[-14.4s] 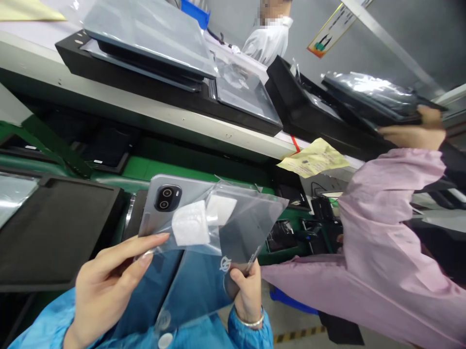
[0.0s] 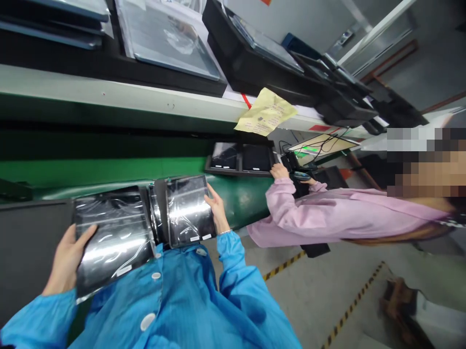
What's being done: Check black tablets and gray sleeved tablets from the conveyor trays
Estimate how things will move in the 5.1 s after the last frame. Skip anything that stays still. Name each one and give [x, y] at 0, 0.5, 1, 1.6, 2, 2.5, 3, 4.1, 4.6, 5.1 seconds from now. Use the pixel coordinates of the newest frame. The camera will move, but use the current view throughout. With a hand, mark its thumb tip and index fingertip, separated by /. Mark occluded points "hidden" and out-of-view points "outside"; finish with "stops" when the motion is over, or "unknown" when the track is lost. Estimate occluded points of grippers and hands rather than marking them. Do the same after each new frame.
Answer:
gray tablet in clear sleeve: [114, 238] [126, 227] [159, 211] [179, 210] [219, 207] [226, 209] stops
gray tablet in clear sleeve: [189, 210] [178, 208] [190, 203] hidden hidden hidden hidden hidden hidden hidden
gray tablet in clear sleeve: hidden hidden [129, 223] [129, 223] [129, 223] [129, 223] [117, 237] [109, 239] [81, 250] [52, 275]
left hand: [100, 224]/[91, 221] [116, 222]/[104, 223] [144, 202]/[130, 196] [172, 213]/[153, 205] [213, 210]/[205, 200] [188, 201]/[184, 190] [149, 225]/[138, 211] [120, 226]/[113, 205] [78, 238]/[79, 227] [33, 277]/[34, 265]
right hand: [204, 195]/[206, 184] [195, 195]/[197, 186] [199, 194]/[192, 195] [190, 209]/[192, 197] [228, 206]/[226, 202] [218, 201]/[220, 197] [183, 224]/[192, 211] [185, 217]/[196, 207] [181, 212]/[192, 202] [188, 201]/[193, 199]

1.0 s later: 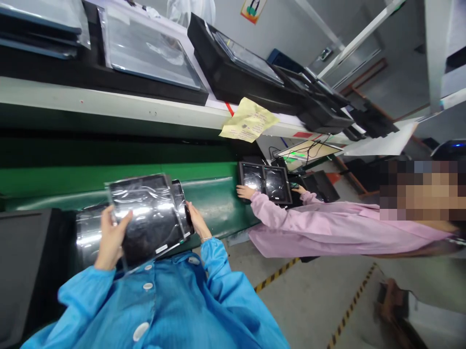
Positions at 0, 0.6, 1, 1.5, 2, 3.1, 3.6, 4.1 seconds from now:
gray tablet in clear sleeve: [146, 219] [167, 218] [210, 213] [216, 215] stops
gray tablet in clear sleeve: [91, 236] [91, 236] [91, 236] [91, 236] [96, 248] [82, 251] [51, 265] [11, 294]
left hand: [129, 210]/[115, 204] [160, 221]/[140, 213] [203, 217]/[195, 206] [176, 208]/[173, 197] [135, 234]/[124, 219] [101, 237]/[95, 214] [52, 251]/[56, 239] outside
right hand: [188, 201]/[182, 202] [178, 216]/[181, 204] [218, 212]/[217, 208] [209, 208]/[211, 203] [172, 232]/[182, 218] [175, 225]/[186, 214] [170, 220]/[182, 209] [178, 208]/[183, 206]

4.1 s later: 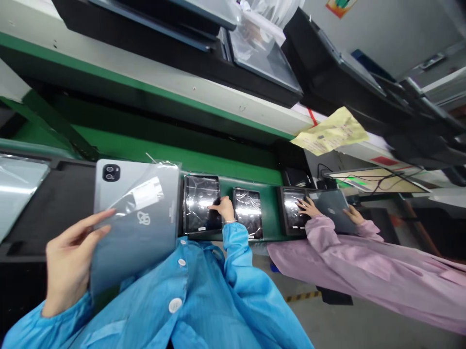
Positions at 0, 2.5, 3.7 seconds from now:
gray tablet in clear sleeve: [136, 225] [171, 210] [182, 168]
gray tablet in clear sleeve: [202, 204] [241, 203] [187, 227]
left hand: [107, 221]/[107, 212] [157, 208]/[158, 195] [171, 197]/[167, 192]
right hand: [215, 197]/[220, 196] [243, 210]/[256, 188] [209, 224]/[222, 194]

